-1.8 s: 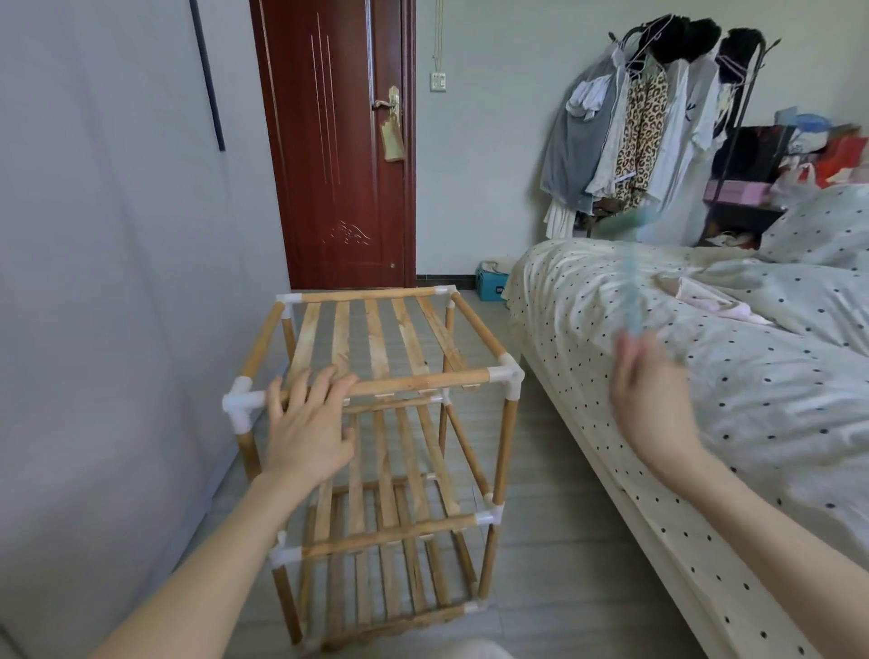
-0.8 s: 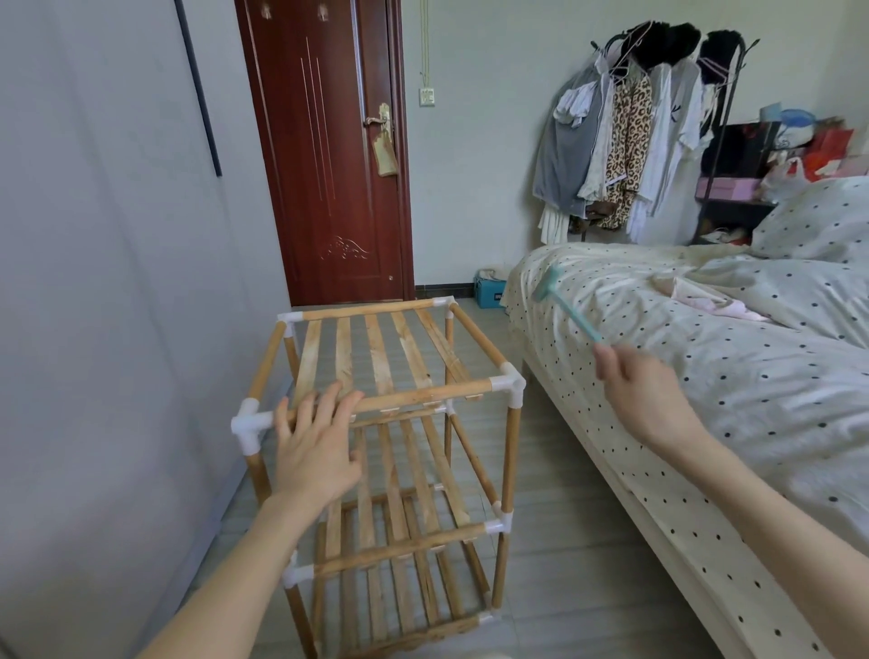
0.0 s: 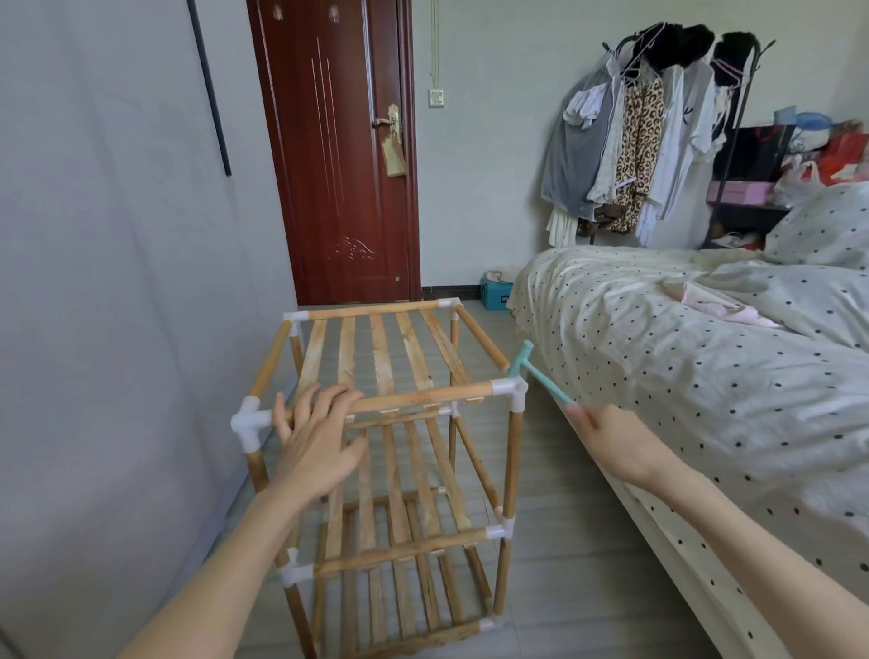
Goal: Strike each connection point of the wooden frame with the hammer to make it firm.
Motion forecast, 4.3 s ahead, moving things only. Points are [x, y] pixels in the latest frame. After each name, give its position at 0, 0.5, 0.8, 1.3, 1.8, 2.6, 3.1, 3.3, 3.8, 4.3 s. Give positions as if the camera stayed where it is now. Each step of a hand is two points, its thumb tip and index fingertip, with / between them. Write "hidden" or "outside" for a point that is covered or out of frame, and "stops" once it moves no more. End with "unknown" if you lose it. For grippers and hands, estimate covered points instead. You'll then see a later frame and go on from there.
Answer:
wooden slatted shelf rack: [386, 476] [373, 462] [371, 467] [349, 473] [344, 469] [346, 468] [362, 460] [370, 457] [378, 448] [378, 445]
small teal hammer: [546, 382] [456, 324] [402, 346] [516, 271] [500, 371] [546, 299] [523, 496] [608, 524] [562, 526] [527, 510]
left hand: [355, 429]/[364, 392] [280, 372]/[287, 362] [364, 420]/[368, 411] [275, 440]/[286, 374] [277, 445]/[289, 378] [282, 455]/[290, 384] [363, 443]/[374, 371] [376, 447]/[384, 375] [384, 445]/[392, 376] [394, 438]/[393, 373]
right hand: [567, 397]/[582, 433] [474, 351]/[458, 366] [424, 368]/[411, 384] [540, 287]/[540, 325] [520, 374]/[526, 403] [537, 342]/[544, 372] [534, 512]/[538, 541] [571, 524]/[556, 537] [545, 538]/[531, 547] [522, 530]/[510, 541]

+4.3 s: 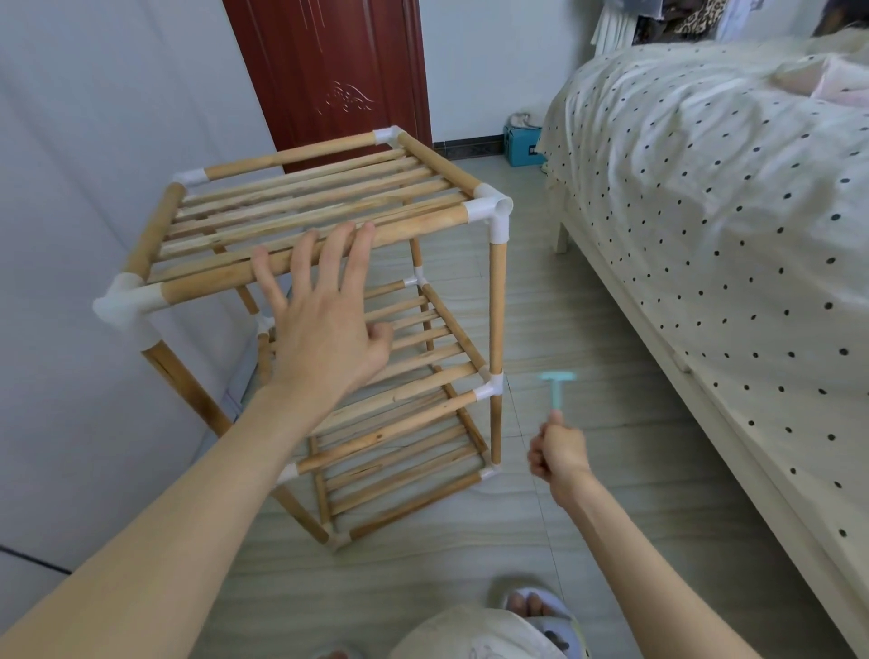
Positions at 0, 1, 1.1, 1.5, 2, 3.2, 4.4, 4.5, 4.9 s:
wooden slatted shelf rack: [353, 329] [314, 334] [311, 339] [312, 337] [321, 323] [317, 319] [322, 317] [321, 314] [303, 305]
small teal hammer: [557, 394] [388, 365] [417, 351] [515, 355] [589, 372] [518, 343] [526, 328] [516, 289] [472, 312]
left hand: [375, 318]/[364, 225] [162, 250]/[158, 235] [114, 222]/[145, 230] [331, 253]/[312, 206] [329, 289]/[306, 217] [338, 284]/[306, 217] [352, 275]/[318, 216] [347, 281]/[315, 218] [267, 258]/[232, 201]
right hand: [550, 416]/[535, 430] [411, 397]/[390, 413] [428, 388]/[409, 408] [519, 383]/[507, 411] [549, 379]/[538, 391] [525, 362]/[517, 374] [508, 345]/[480, 355] [497, 311]/[472, 317] [455, 333]/[442, 354]

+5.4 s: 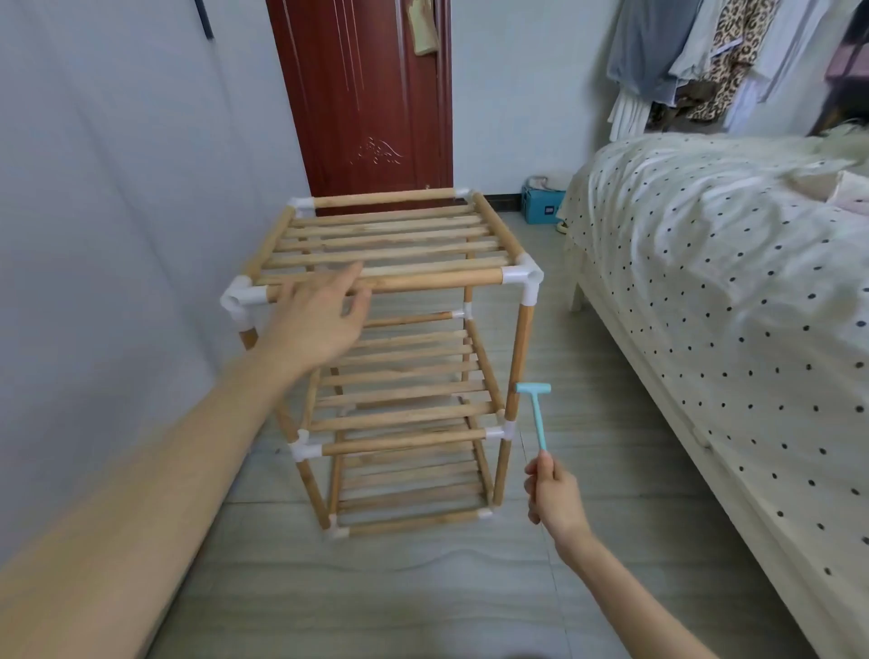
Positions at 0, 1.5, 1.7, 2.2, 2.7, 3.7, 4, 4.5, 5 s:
wooden slatted shelf rack: [391, 364] [411, 360] [409, 360] [408, 357] [408, 357] [417, 357] [417, 361] [406, 356] [402, 343]
small teal hammer: [539, 420] [542, 413] [500, 491] [542, 419] [489, 447] [531, 442] [572, 391] [542, 389] [555, 327]
left hand: [361, 284]/[357, 257] [399, 324]/[387, 267] [400, 326]/[387, 270] [401, 324]/[388, 268] [405, 325]/[392, 268] [408, 341]/[408, 268] [405, 334]/[401, 293] [383, 287]/[387, 266] [312, 247]/[319, 226]
right hand: [543, 452]/[525, 476] [551, 451]/[552, 467] [525, 496]/[532, 507] [534, 460]/[539, 477] [509, 475]/[512, 482] [514, 467]/[506, 470] [553, 415]/[535, 417] [529, 408]/[514, 412] [539, 347]/[526, 353]

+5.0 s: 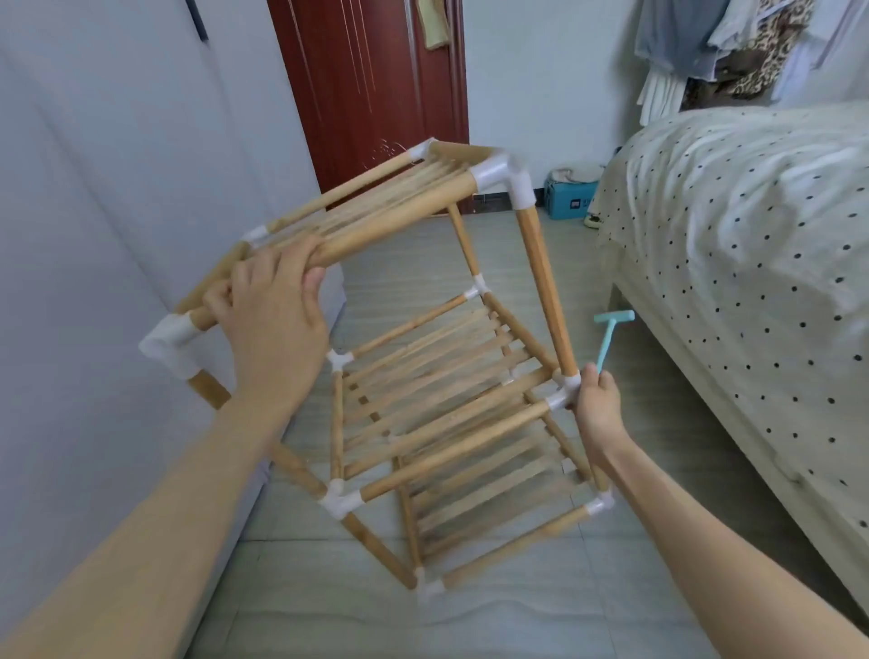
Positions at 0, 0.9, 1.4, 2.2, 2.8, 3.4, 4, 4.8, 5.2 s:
wooden slatted shelf rack: [421, 374] [478, 491] [502, 500] [488, 480] [403, 408] [437, 437] [448, 444] [454, 447] [503, 442]
small teal hammer: [606, 342] [478, 294] [541, 436] [664, 391] [447, 305] [575, 387] [633, 551] [620, 553] [541, 522]
left hand: [304, 265]/[313, 238] [260, 491]/[238, 453] [461, 557]/[458, 532] [432, 527]/[451, 493] [441, 565]/[455, 554] [404, 416]/[397, 327] [410, 433]/[401, 341] [400, 429]/[406, 340] [491, 406]/[543, 297]
right hand: [587, 367]/[570, 374] [499, 324]/[505, 334] [569, 478]/[568, 490] [657, 425]/[639, 440] [478, 346]/[470, 368] [606, 426]/[599, 445] [662, 598]/[670, 610] [643, 595]/[652, 615] [572, 568]/[576, 578]

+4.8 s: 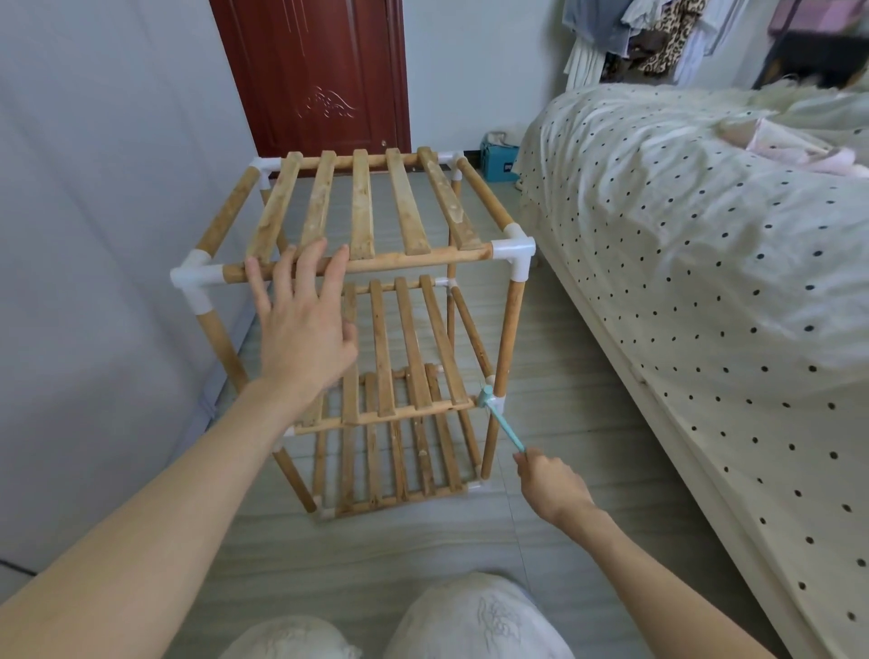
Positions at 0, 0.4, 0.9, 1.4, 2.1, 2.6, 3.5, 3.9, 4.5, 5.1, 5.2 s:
wooden slatted shelf rack: [377, 337] [414, 334] [417, 339] [423, 337] [431, 337] [427, 343] [431, 349] [427, 348] [429, 350] [455, 360] [456, 359]
small teal hammer: [504, 423] [447, 403] [414, 419] [416, 457] [476, 354] [595, 402] [577, 405] [557, 445] [453, 418] [511, 380] [453, 465]
left hand: [335, 324]/[339, 255] [400, 297]/[434, 217] [334, 296]/[346, 272] [367, 290]/[376, 269] [362, 312]/[364, 279] [531, 286]/[537, 245] [391, 309]/[411, 251] [389, 306]/[412, 243] [300, 280]/[300, 278] [404, 303]/[408, 270] [399, 304]/[404, 280]
right hand: [516, 446]/[523, 461] [467, 429]/[471, 439] [443, 439]/[449, 437] [442, 467]/[445, 454] [493, 381]/[491, 409] [602, 439]/[598, 460] [564, 444]/[566, 464] [569, 473]/[572, 487] [475, 445]/[478, 461] [497, 433]/[500, 447] [478, 482]/[483, 495]

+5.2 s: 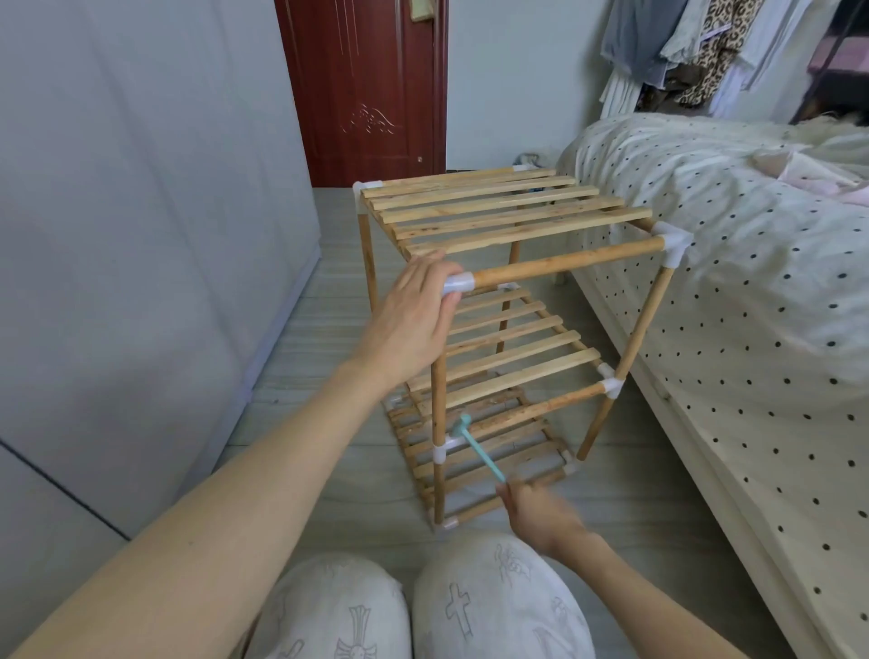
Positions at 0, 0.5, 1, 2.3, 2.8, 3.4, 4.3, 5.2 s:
wooden slatted shelf rack: [498, 347] [501, 345] [508, 337] [511, 356] [514, 362] [505, 367] [501, 368] [490, 366]
small teal hammer: [482, 452] [499, 407] [505, 383] [613, 463] [637, 444] [756, 260] [736, 294] outside
left hand: [451, 294]/[456, 274] [454, 299]/[458, 266] [457, 293]/[450, 227] [566, 326]/[589, 264] [557, 323]/[587, 261] [471, 333]/[478, 254] [478, 338]/[480, 252] [391, 310]/[388, 250]
right hand: [505, 469]/[508, 482] [511, 445]/[516, 457] [516, 411]/[510, 431] [628, 498]/[631, 516] [633, 485]/[637, 501] [784, 300]/[761, 325] [803, 302]/[792, 342] [837, 330]/[813, 348]

